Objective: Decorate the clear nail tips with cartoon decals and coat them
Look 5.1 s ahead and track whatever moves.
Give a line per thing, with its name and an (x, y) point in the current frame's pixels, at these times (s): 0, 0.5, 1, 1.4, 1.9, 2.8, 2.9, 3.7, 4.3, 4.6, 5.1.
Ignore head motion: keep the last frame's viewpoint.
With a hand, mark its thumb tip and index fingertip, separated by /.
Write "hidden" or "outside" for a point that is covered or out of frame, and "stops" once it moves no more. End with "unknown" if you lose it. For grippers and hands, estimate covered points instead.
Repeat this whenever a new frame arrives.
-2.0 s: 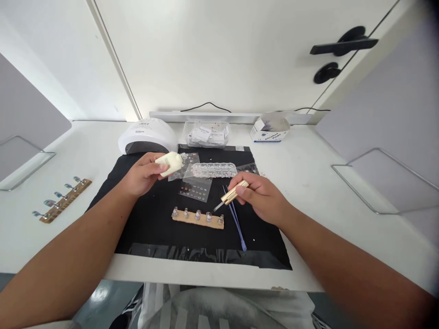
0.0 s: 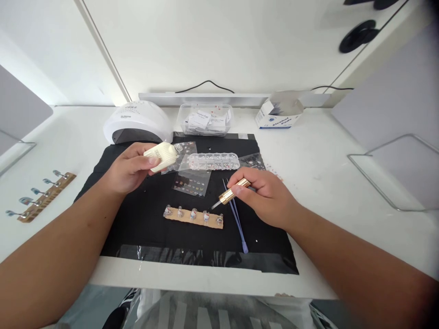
cream gel polish bottle: (161, 156) (162, 157) (163, 160) (176, 183) (184, 189) (158, 153) (160, 155) (163, 158) stops
gold-handled polish brush cap: (232, 192) (232, 198) (240, 181) (256, 170) (245, 178) (215, 193) (215, 194) (214, 185) (211, 195) (215, 186) (221, 175)
left hand: (162, 160)/(159, 171) (162, 161)/(158, 173) (164, 166)/(154, 177) (177, 192)/(167, 198) (185, 197)/(176, 202) (157, 159)/(145, 166) (160, 160)/(149, 167) (164, 161)/(151, 169) (166, 163)/(153, 171) stops
right hand: (231, 186)/(231, 194) (230, 187)/(230, 195) (241, 171)/(238, 179) (263, 159)/(253, 165) (249, 169)/(242, 172) (214, 181)/(214, 190) (211, 187)/(212, 195) (211, 179)/(214, 189) (208, 184)/(210, 192) (210, 177)/(213, 186) (219, 163)/(219, 172)

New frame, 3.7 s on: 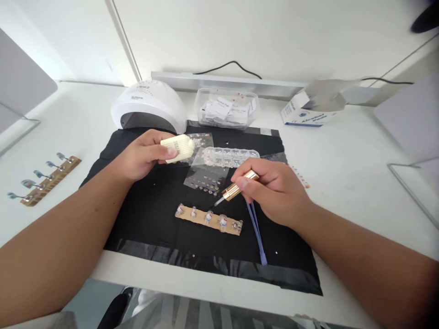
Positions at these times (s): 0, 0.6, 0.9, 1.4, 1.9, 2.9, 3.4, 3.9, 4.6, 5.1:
cream gel polish bottle: (178, 149) (180, 151) (180, 150) (180, 151) (188, 164) (173, 141) (176, 143) (176, 143) (178, 148) (176, 152)
gold-handled polish brush cap: (237, 187) (232, 198) (236, 187) (247, 176) (262, 154) (228, 193) (224, 192) (222, 200) (222, 198) (255, 156)
left hand: (180, 153)/(163, 161) (183, 156)/(166, 163) (181, 155)/(166, 164) (182, 158)/(169, 165) (191, 171)/(175, 178) (173, 147)/(165, 156) (176, 149)/(166, 158) (176, 148)/(168, 158) (178, 154)/(166, 162) (176, 159)/(164, 164)
right hand: (234, 180)/(236, 191) (229, 185)/(230, 194) (232, 177)/(234, 187) (245, 161)/(244, 172) (274, 139)/(262, 147) (231, 188)/(223, 188) (225, 190)/(219, 193) (221, 193)/(218, 196) (222, 190)/(217, 193) (261, 147)/(251, 153)

